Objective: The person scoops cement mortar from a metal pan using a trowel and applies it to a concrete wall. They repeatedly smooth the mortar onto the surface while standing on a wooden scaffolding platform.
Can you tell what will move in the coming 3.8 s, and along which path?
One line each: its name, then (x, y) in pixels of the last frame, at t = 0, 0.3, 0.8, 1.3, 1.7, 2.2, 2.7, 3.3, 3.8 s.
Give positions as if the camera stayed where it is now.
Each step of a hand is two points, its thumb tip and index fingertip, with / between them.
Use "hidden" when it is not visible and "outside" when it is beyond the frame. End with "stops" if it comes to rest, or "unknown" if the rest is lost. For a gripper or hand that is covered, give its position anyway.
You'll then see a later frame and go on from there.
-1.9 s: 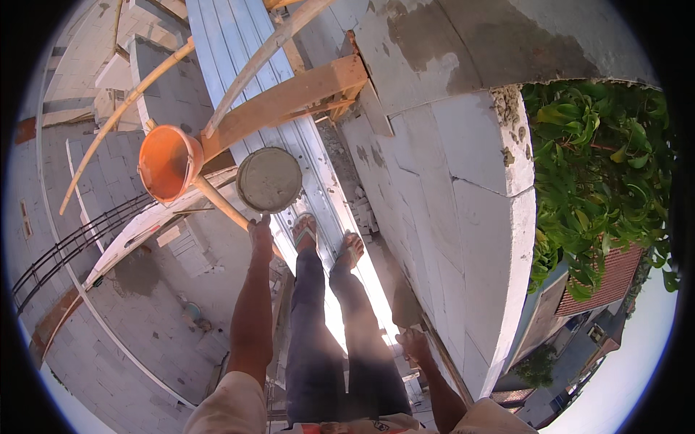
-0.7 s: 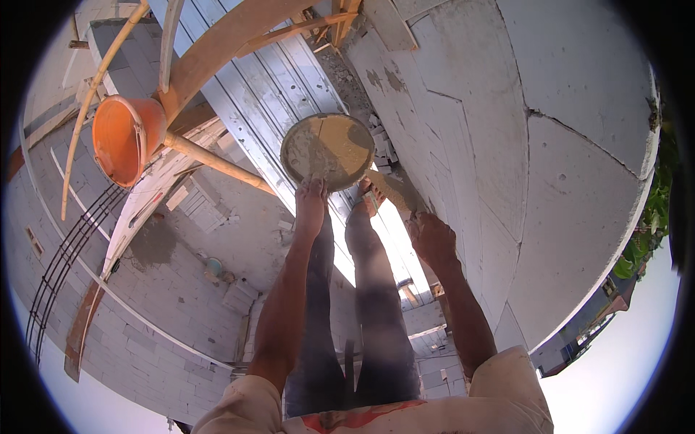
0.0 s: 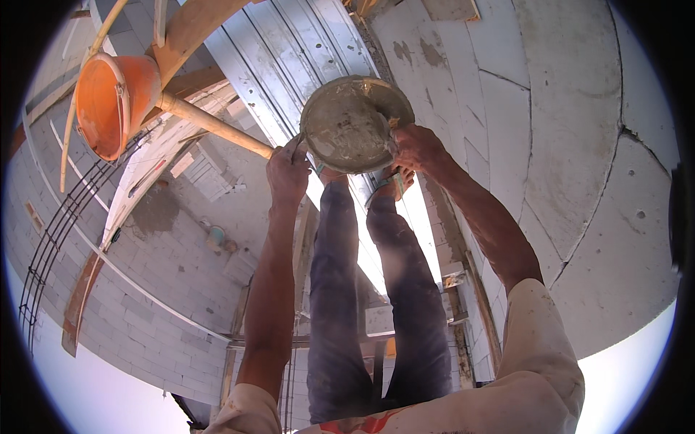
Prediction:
masonry trowel: (375, 122) (367, 127) (364, 136) (375, 163) (492, 331) hidden (521, 246) (368, 104) (370, 129)
left hand: (302, 147)/(302, 137) (302, 147)/(301, 138) (296, 168)/(285, 158) (306, 273)/(297, 263) (299, 342)/(290, 314) (280, 331)/(273, 308) (345, 310)/(314, 287) (343, 305)/(317, 290) (336, 304)/(312, 289)
right hand: (400, 152)/(404, 151) (388, 146)/(384, 145) (388, 148)/(388, 139) (424, 167)/(407, 167) (481, 378)/(486, 343) unknown

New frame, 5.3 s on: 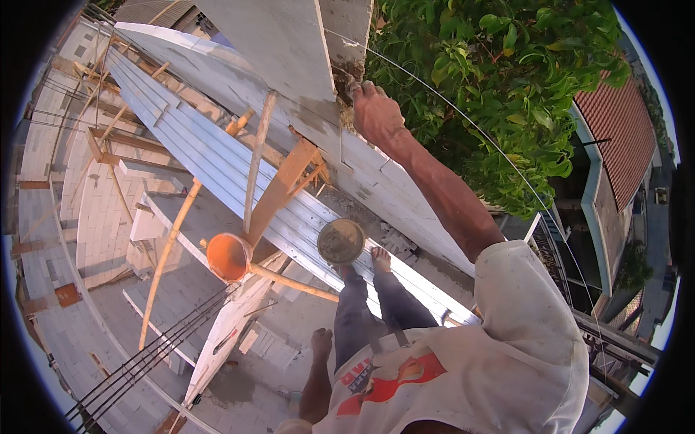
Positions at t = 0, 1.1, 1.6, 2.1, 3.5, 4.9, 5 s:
round gray mortar bucket: (341, 241) (342, 248) (358, 267) (370, 274) (354, 244) stops
masonry trowel: (345, 87) (332, 213) (371, 211) (397, 240) (386, 225) (376, 245) (375, 245)
left hand: (330, 333)/(326, 330) (351, 271)/(344, 268) (352, 300)/(346, 293) (354, 307)/(351, 295) (337, 273)/(334, 266) (342, 272)/(337, 261) (342, 271)/(337, 260)
right hand: (367, 106)/(364, 91) (341, 228)/(345, 220) (374, 239)/(378, 229) (437, 250)/(437, 237) (415, 239)/(415, 227) (398, 254)/(400, 244) (397, 251)/(399, 243)

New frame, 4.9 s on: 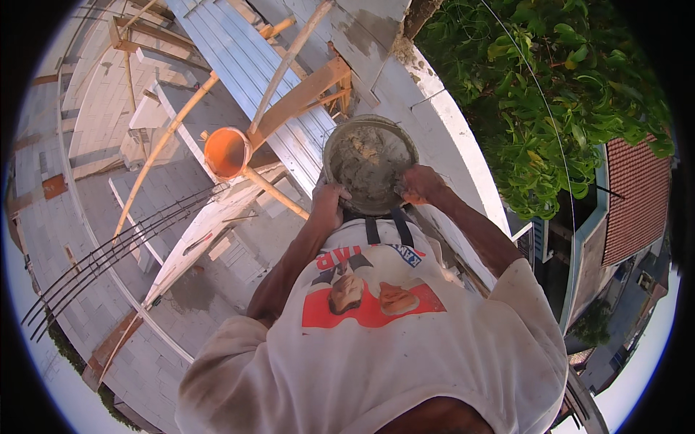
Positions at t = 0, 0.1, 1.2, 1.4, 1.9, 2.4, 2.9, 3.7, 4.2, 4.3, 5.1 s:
masonry trowel: (386, 177) (385, 177) (373, 178) (393, 165) (422, 4) (411, 141) (380, 178) (445, 50) (428, 101) (407, 140) (376, 184)
right hand: (405, 194)/(410, 185) (404, 191)/(409, 184) (396, 193)/(397, 179) (421, 186)/(421, 183) (437, 25)/(441, 16) (441, 167)/(441, 156) (399, 193)/(401, 182) (470, 84)/(470, 80) (455, 140)/(462, 129) (438, 163)/(442, 155) (396, 194)/(401, 186)

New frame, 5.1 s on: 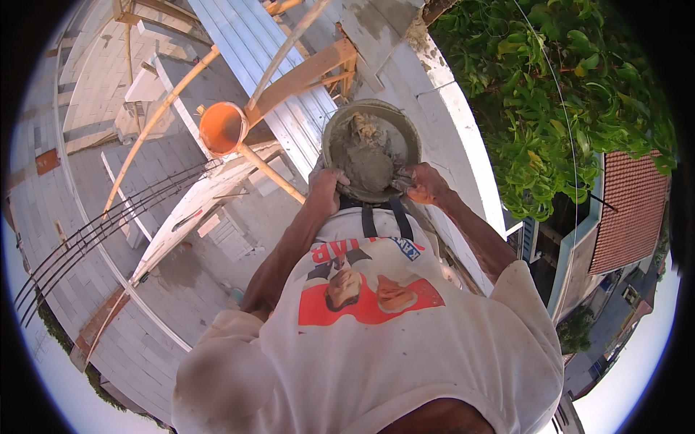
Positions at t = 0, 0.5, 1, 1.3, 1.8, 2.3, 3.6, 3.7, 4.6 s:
round gray mortar bucket: (371, 151) (371, 150) (376, 147) (374, 146) (376, 154) (376, 147) (363, 131) (355, 130) (306, 114)
masonry trowel: (378, 171) (429, 123) outside (419, 127) (383, 165) (386, 166) (448, 89) (441, 74) (411, 23)
left hand: (342, 176)/(341, 163) (343, 175)/(342, 162) (346, 170)/(347, 154) (348, 170)/(349, 152) (347, 181)/(349, 161) (346, 172)/(345, 160) (329, 148)/(326, 135) (321, 148)/(318, 136) (266, 130)/(270, 122)
right hand: (398, 183)/(403, 175) (458, 159)/(452, 162) (479, 43)/(486, 34) (450, 157)/(452, 146) (406, 182)/(404, 169) (417, 185)/(413, 176) (454, 129)/(459, 124) (441, 112)/(446, 109) (416, 61)/(421, 61)

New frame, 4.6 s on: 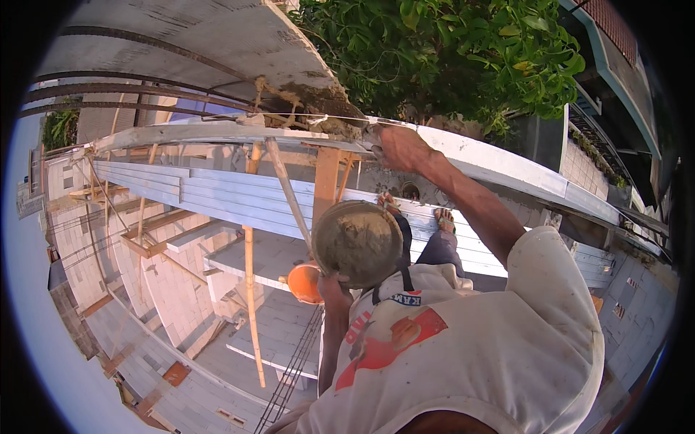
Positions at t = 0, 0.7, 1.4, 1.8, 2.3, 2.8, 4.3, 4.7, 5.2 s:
round gray mortar bucket: (356, 244) (350, 244) (349, 234) (352, 236) (354, 235) (354, 236) (408, 217) (396, 231) (390, 228)
masonry trowel: (345, 128) (357, 129) (352, 117) (360, 127) (343, 125) (349, 126) (435, 205) (343, 107) (423, 178)
left hand: (342, 279)/(340, 272) (332, 277)/(329, 273) (336, 271)/(333, 267) (338, 270)/(334, 264) (338, 268)/(334, 259) (336, 270)/(333, 266) (389, 248)/(380, 235) (379, 257)/(376, 250) (375, 257)/(367, 247)
right hand: (382, 153)/(384, 146) (386, 153)/(385, 147) (378, 150)/(379, 147) (401, 148)/(400, 145) (377, 158)/(375, 154) (383, 145)/(383, 142) (467, 219)/(463, 203) (395, 137)/(395, 122) (462, 199)/(465, 185)

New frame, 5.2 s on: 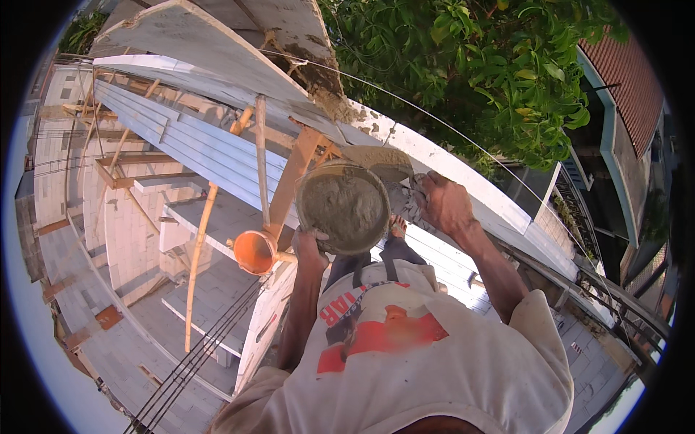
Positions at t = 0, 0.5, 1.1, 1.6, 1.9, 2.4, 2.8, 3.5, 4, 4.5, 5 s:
round gray mortar bucket: (343, 208) (353, 197) (351, 195) (346, 204) (343, 209) (353, 197) (355, 193) (349, 190) (344, 207) (344, 201) (362, 197)
masonry trowel: (386, 164) (384, 185) (369, 210) (382, 139) (322, 83) (377, 174) (373, 192) (372, 208) (349, 91) (385, 155) (379, 202)
left hand: (321, 231)/(316, 221) (326, 220)/(321, 201) (319, 219)/(316, 205) (322, 227)/(318, 214) (320, 232)/(316, 217) (326, 220)/(321, 205) (326, 214)/(323, 190) (320, 216)/(316, 204) (322, 228)/(317, 214) (317, 223)/(316, 211) (333, 210)/(330, 188)
right hand: (418, 194)/(424, 182) (404, 216)/(404, 208) (393, 223)/(395, 219) (419, 168)/(417, 159) (347, 97)/(345, 80) (407, 198)/(407, 189) (399, 209)/(398, 198) (397, 223)/(396, 216) (384, 126)/(384, 111) (421, 180)/(422, 166) (411, 213)/(407, 207)

